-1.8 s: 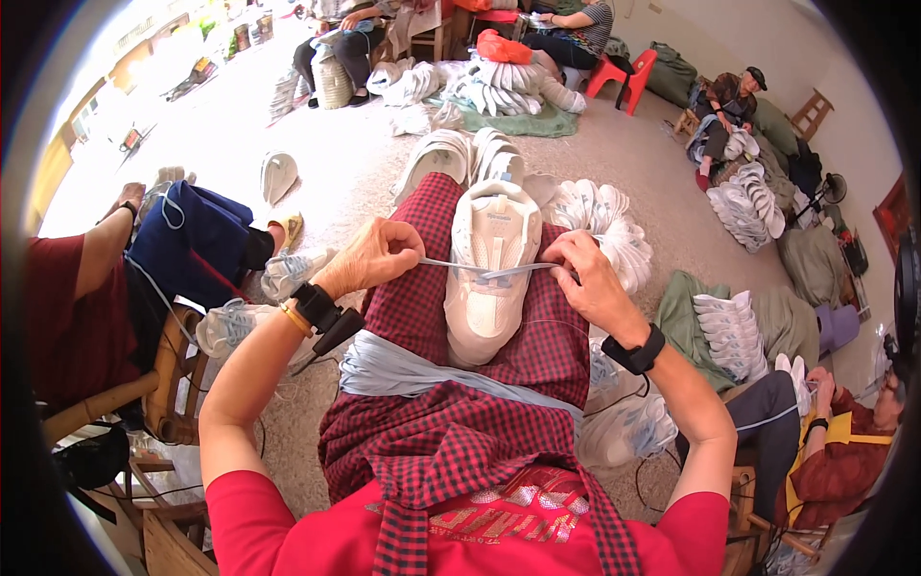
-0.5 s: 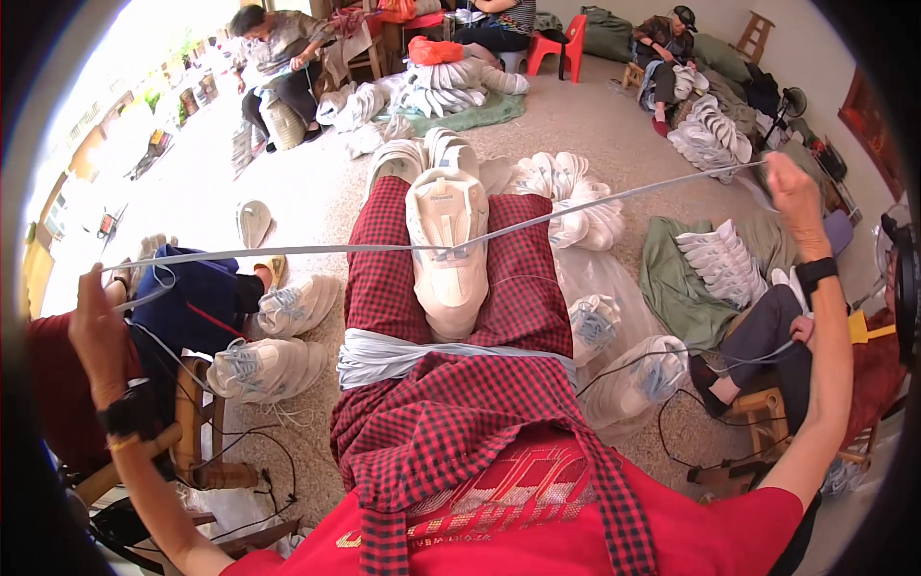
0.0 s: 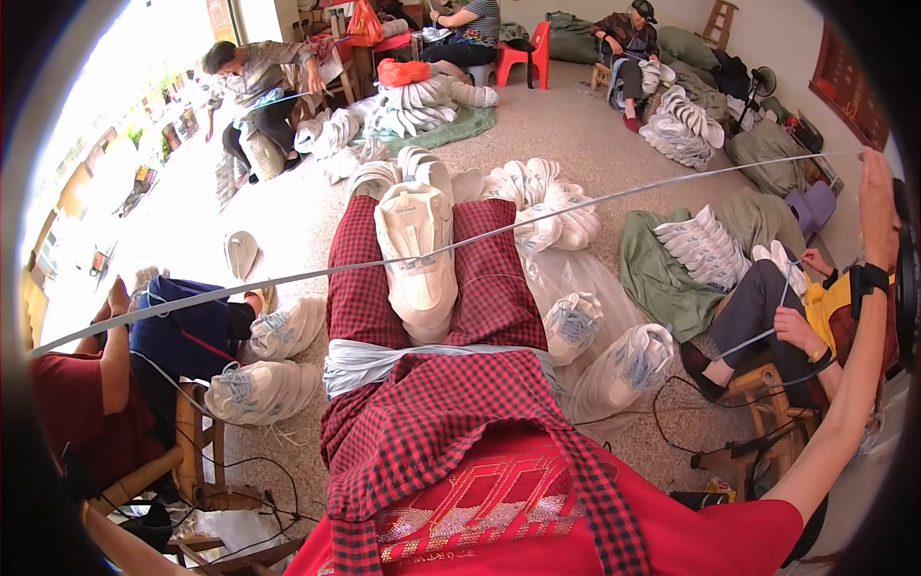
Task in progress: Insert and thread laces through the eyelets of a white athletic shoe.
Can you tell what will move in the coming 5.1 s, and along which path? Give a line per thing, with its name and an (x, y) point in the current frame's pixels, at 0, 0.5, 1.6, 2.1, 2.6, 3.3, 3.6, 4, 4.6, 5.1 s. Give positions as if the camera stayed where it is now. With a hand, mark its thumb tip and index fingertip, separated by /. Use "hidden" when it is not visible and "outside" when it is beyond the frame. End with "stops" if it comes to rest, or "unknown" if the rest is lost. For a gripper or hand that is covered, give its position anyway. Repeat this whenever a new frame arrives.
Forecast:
light blue shoelace: (419, 258) (410, 273) (421, 280) (434, 261) (426, 283) (409, 295) (409, 295) (435, 251) (409, 266) (405, 268)
right hand: (859, 153)/(855, 141) (551, 204)/(547, 201) (443, 258)/(444, 254) (447, 252)/(447, 246) (433, 240)/(426, 234) (371, 273)/(381, 244) (370, 270)/(381, 243) (678, 118)/(680, 123) (431, 258)/(422, 249) (417, 269)/(410, 263)

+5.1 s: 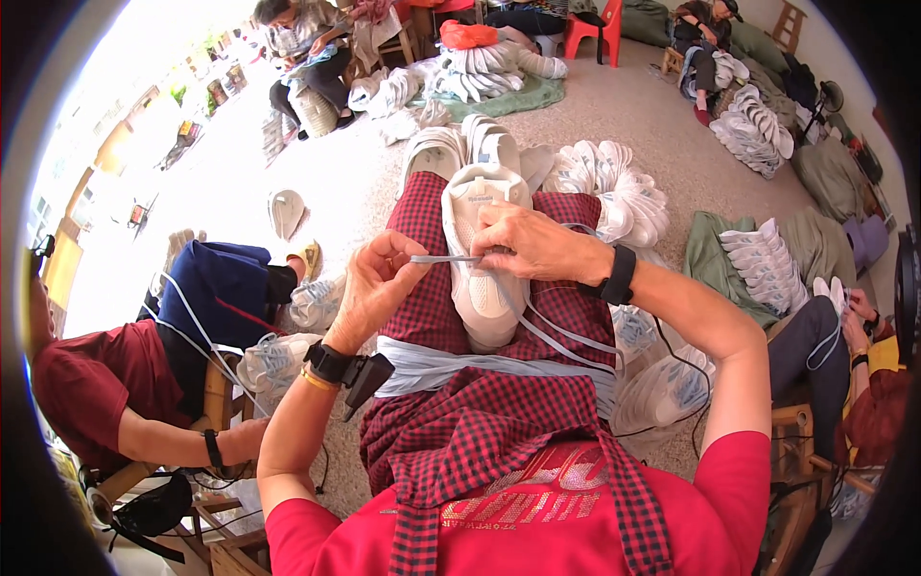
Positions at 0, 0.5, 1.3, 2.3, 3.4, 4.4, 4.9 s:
light blue shoelace: (475, 262) (463, 270) (481, 261) (477, 262) (480, 258) (486, 252) (490, 250)
left hand: (424, 263)/(423, 259) (436, 278)/(433, 279) (431, 260)/(411, 270) (425, 265)/(415, 266) (438, 255)/(412, 268) (454, 254)/(438, 262) (461, 247)/(440, 244)
right hand: (487, 264)/(480, 255) (476, 273)/(474, 283) (497, 245)/(500, 234) (495, 265)/(491, 255) (505, 245)/(508, 228) (558, 223)/(572, 215) (630, 174)/(642, 168)

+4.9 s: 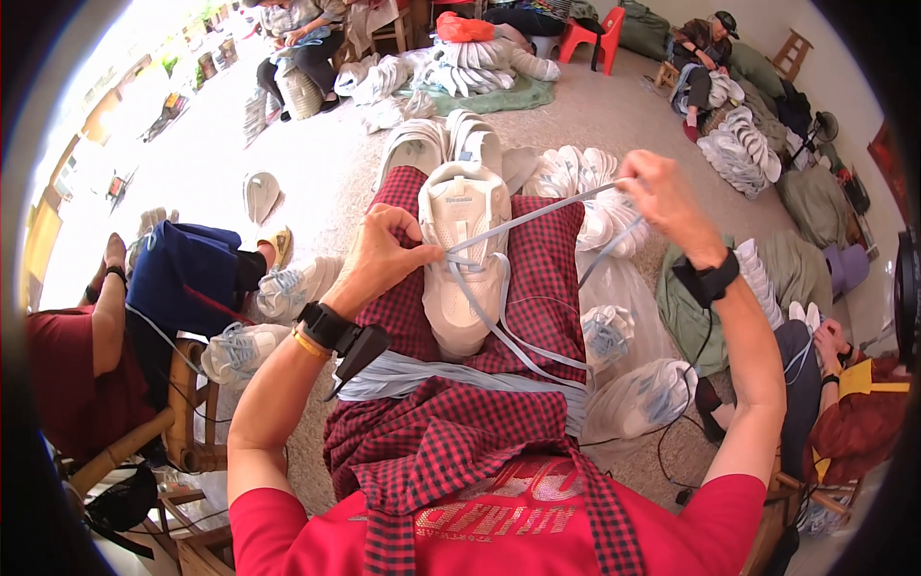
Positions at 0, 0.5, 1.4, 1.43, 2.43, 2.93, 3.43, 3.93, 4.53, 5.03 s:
light blue shoelace: (465, 255) (474, 255) (464, 262) (466, 261) (467, 274) (464, 267) (459, 251) (460, 265) (464, 259) (457, 253)
left hand: (435, 249)/(414, 244) (434, 255)/(421, 251) (439, 269)/(430, 266) (439, 270)/(431, 266) (488, 248)/(474, 240) (461, 227)/(467, 213) (152, 177)/(151, 170) (402, 220)/(407, 206) (430, 241)/(413, 254) (328, 199)/(323, 210)
right hand: (618, 188)/(631, 182) (634, 188)/(643, 186) (501, 289)/(498, 278) (503, 280)/(500, 266) (500, 261)/(508, 241) (499, 261)/(507, 242) (513, 251)/(509, 239) (513, 305)/(505, 297) (526, 244)/(493, 218) (514, 253)/(495, 234)

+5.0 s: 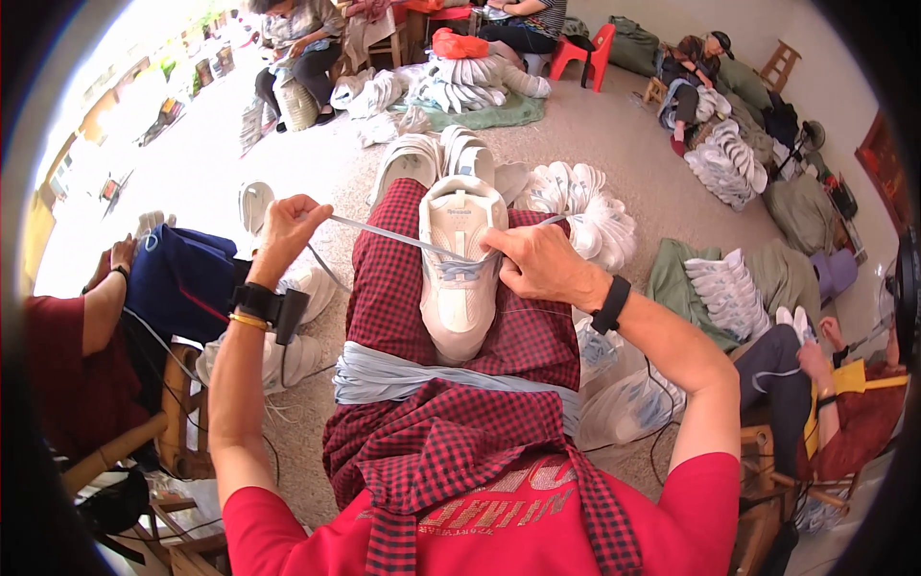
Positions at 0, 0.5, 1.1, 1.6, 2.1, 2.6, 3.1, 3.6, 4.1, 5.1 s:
left hand: (332, 209)/(326, 219) (433, 269)/(426, 265) (452, 285)/(457, 255) (451, 291)/(459, 230) (446, 289)/(449, 221) (449, 287)/(457, 221) (450, 288)/(460, 224) (451, 288)/(454, 226) (425, 271)/(415, 264) (412, 266)/(415, 257)
right hand: (511, 264)/(493, 246) (503, 209)/(506, 207) (488, 273)/(482, 264) (488, 283)/(483, 271) (492, 284)/(495, 264) (482, 292)/(489, 275) (488, 276)/(486, 261) (502, 287)/(504, 288) (503, 284)/(499, 271) (463, 241)/(468, 237)

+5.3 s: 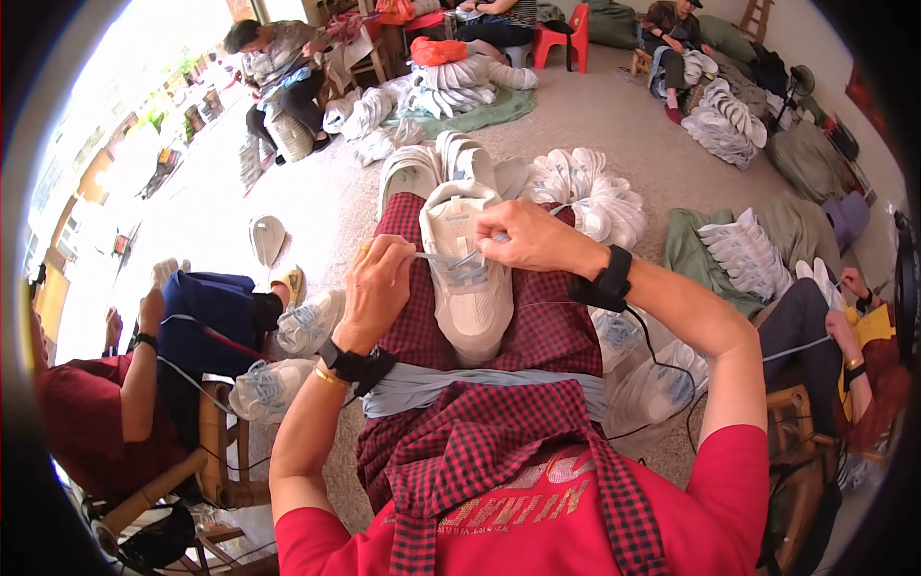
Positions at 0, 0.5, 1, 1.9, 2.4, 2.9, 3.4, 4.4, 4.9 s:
light blue shoelace: (463, 269) (463, 271) (465, 273) (468, 270) (468, 355) (460, 263) (470, 276) stops
left hand: (411, 257)/(414, 254) (418, 269)/(417, 264) (420, 273)/(419, 271) (261, 295)/(263, 289) (65, 417)/(63, 408) (301, 260)/(304, 226) (366, 293)/(375, 282) unknown
right hand: (482, 245)/(485, 241) (504, 258)/(509, 257) (500, 254)/(509, 250) (579, 231)/(570, 223) (831, 148)/(827, 131) unknown

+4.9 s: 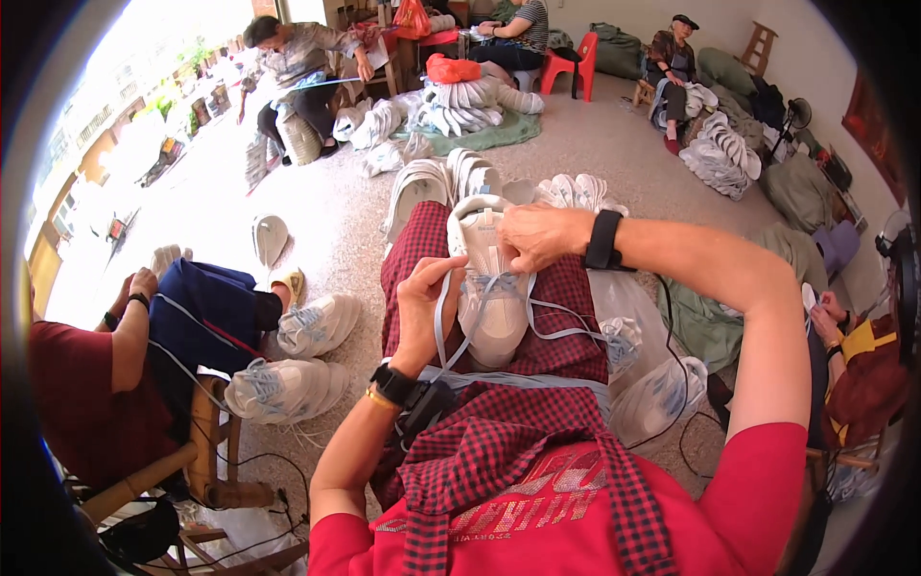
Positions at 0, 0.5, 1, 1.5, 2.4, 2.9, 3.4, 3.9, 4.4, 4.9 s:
light blue shoelace: (494, 285) (498, 283) (485, 283) (475, 287) (499, 270) (499, 268) (510, 269) (489, 266) (489, 269) (502, 268)
left hand: (461, 270)/(465, 258) (462, 272)/(463, 267) (469, 271)/(464, 250) (470, 274)/(464, 254) (473, 284)/(463, 278) (481, 289)/(474, 248) (495, 268)/(476, 268) (306, 207)/(300, 211) (447, 261)/(440, 261) (483, 272)/(471, 280)
right hand: (525, 259)/(528, 257) (495, 241)/(483, 231) (484, 255)/(466, 241) (478, 264)/(456, 232) (568, 241)/(571, 230) (628, 204)/(635, 210) (527, 242)/(513, 234) (522, 243)/(508, 241) (520, 293)/(532, 283) (530, 265)/(549, 286)

